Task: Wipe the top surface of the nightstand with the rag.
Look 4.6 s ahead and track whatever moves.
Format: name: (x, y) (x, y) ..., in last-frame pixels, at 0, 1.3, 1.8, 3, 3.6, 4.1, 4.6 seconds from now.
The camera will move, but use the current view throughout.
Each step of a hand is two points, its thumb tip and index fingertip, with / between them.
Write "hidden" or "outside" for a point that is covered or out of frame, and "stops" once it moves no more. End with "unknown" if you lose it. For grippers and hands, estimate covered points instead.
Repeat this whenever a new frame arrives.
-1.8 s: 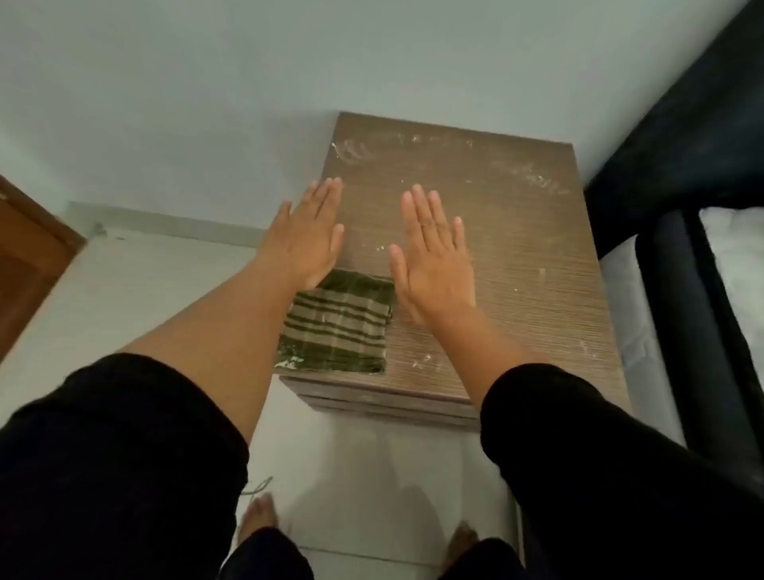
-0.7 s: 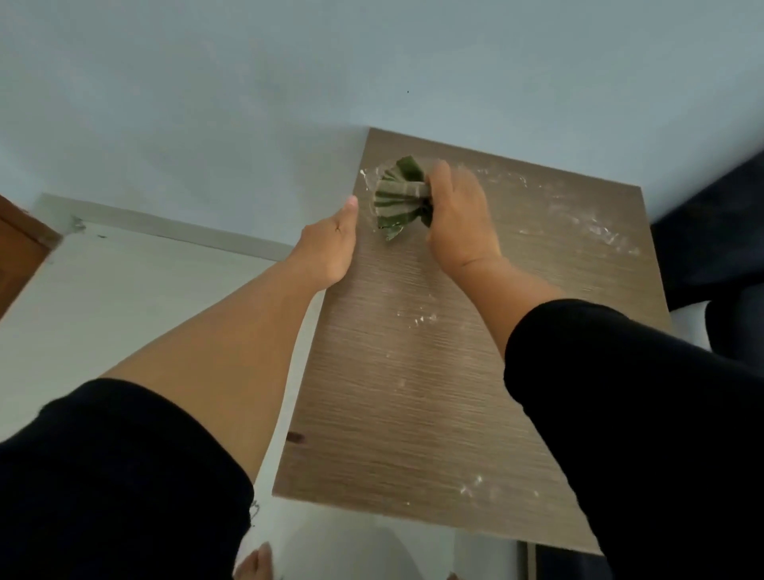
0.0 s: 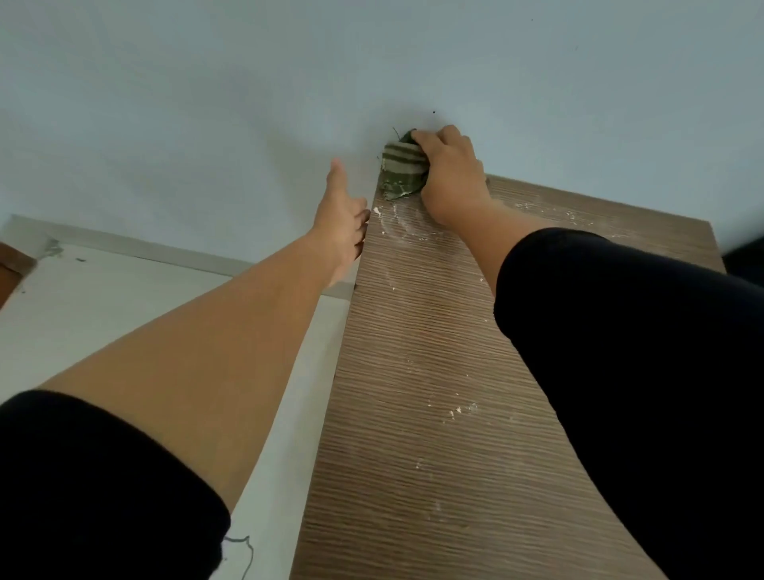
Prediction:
green striped rag: (406, 167) (362, 319) (330, 506) (491, 414) (474, 187) (441, 177) (443, 198)
left hand: (346, 162)/(370, 207) (290, 267)/(363, 319) (251, 420)/(345, 490) (392, 289)/(390, 313) (433, 197)/(417, 204) (416, 194)/(408, 185) (437, 175)/(415, 195)
right hand: (434, 171)/(415, 130) (380, 304)/(361, 275) (353, 470)/(315, 439) (521, 382)/(469, 342) (507, 183)/(466, 161) (459, 172)/(437, 152) (459, 190)/(428, 173)

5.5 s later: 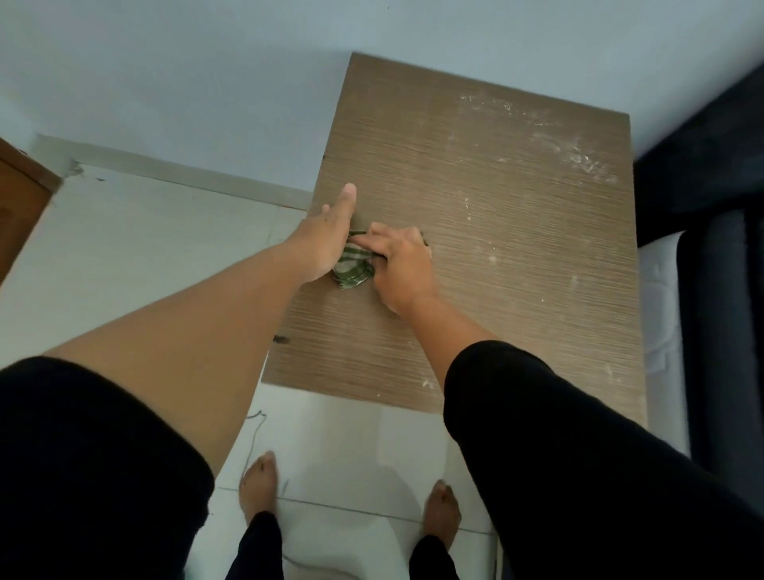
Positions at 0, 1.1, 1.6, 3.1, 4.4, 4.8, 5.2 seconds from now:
green striped rag: (358, 261) (399, 338) (471, 125) (458, 79) (413, 330) (409, 423) (445, 370)
left hand: (352, 187)/(344, 207) (355, 238)/(347, 261) (433, 146)/(422, 125) (436, 133)/(427, 100) (388, 278)/(394, 235) (395, 316)/(397, 272) (423, 276)/(419, 241)
right hand: (374, 253)/(347, 238) (421, 339)/(395, 335) (496, 127)/(484, 107) (483, 95)/(466, 72) (450, 346)/(424, 325) (457, 436)/(425, 420) (494, 381)/(459, 360)

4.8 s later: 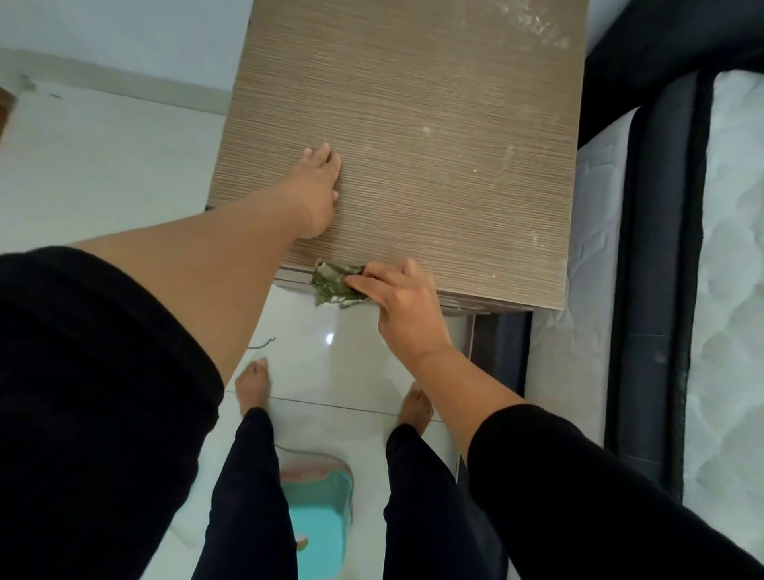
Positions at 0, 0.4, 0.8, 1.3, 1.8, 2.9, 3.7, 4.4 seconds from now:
green striped rag: (340, 285) (368, 230) (444, 24) outside outside (431, 61) (408, 201) (398, 275)
left hand: (326, 186)/(328, 144) (346, 139)/(345, 106) (406, 56)/(401, 16) (437, 12)/outside (434, 9)/outside (396, 52)/(389, 22) (387, 141)/(377, 99) (403, 177)/(380, 125)
right hand: (387, 297)/(353, 280) (417, 242)/(381, 220) (480, 41)/(455, 16) outside outside (459, 74)/(440, 44) (439, 218)/(415, 194) (439, 290)/(409, 266)

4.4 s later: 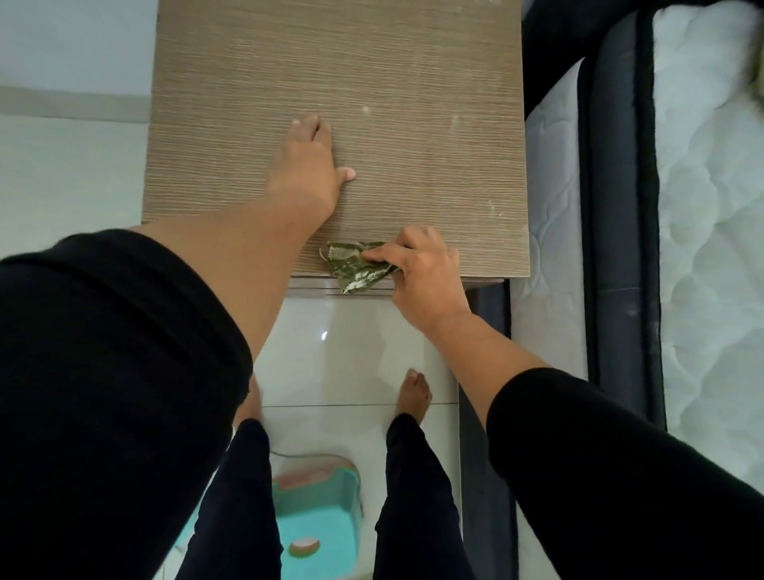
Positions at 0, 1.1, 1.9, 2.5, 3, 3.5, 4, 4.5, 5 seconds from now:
green striped rag: (357, 265) outside outside (426, 16) (427, 139) (425, 274) (445, 202) outside outside
left hand: (348, 162)/(315, 111) outside outside outside (400, 65)/(380, 25) (412, 140)/(389, 91) (429, 115)/(412, 65) (474, 26)/outside outside
right hand: (402, 274)/(367, 255) outside outside (464, 22)/outside (467, 149)/(439, 123) (466, 278)/(436, 257) (491, 206)/(464, 178) outside outside

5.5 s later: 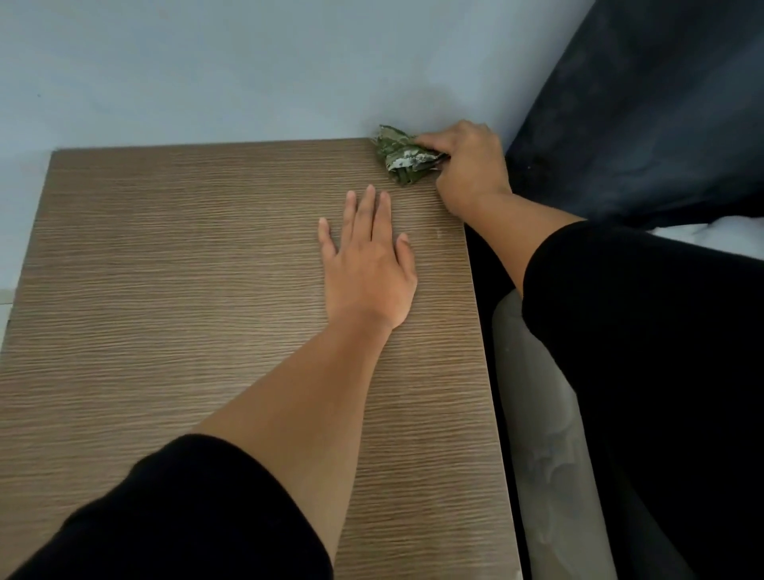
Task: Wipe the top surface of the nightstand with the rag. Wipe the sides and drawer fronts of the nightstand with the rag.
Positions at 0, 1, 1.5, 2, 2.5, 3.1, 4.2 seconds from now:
green striped rag: (408, 157) (434, 376) (455, 549) outside outside outside outside
left hand: (401, 231)/(380, 187) (383, 304)/(361, 255) (390, 378)/(361, 322) (390, 452)/(367, 383) (456, 525)/(466, 447) (473, 511)/(479, 435) outside
right hand: (457, 161)/(416, 132) (494, 389)/(449, 351) outside/(478, 532) outside outside outside outside

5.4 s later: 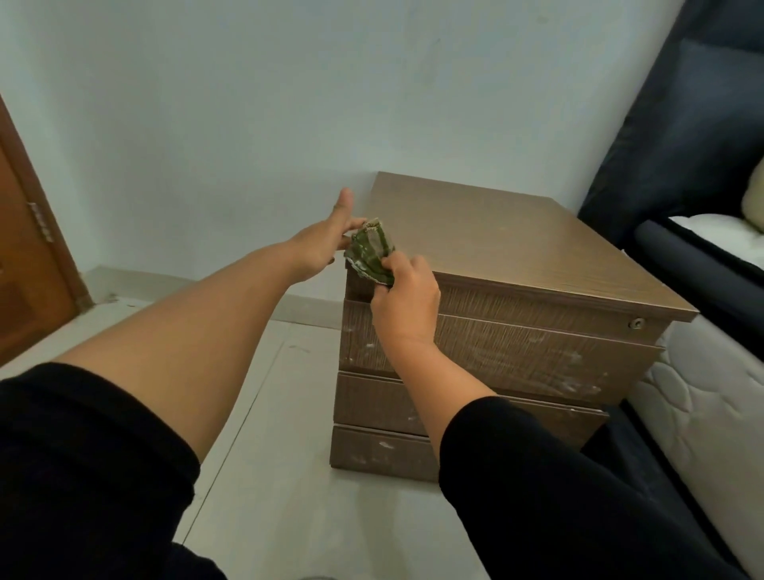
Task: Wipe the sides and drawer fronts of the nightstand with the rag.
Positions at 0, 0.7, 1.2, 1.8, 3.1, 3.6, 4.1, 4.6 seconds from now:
green striped rag: (371, 252) (377, 338) (377, 305) (371, 312) (618, 346) (680, 363) (671, 382) (673, 379)
top wooden nightstand drawer: (492, 360) (492, 360) (511, 379) (509, 376) (486, 372) (474, 369) (460, 358) (461, 349)
left hand: (349, 186)/(371, 221) (344, 267)/(351, 293) (332, 265)/(352, 316) (347, 283)/(352, 304) (460, 306)/(427, 321) (477, 333)/(472, 325) (496, 331)/(515, 324) (477, 341)/(500, 321)
right hand: (390, 280)/(387, 260) (402, 340)/(398, 301) (385, 299)/(365, 266) (366, 342)/(352, 299) (632, 378)/(608, 335) (661, 399)/(681, 348) (654, 409)/(684, 367) (650, 396)/(722, 385)

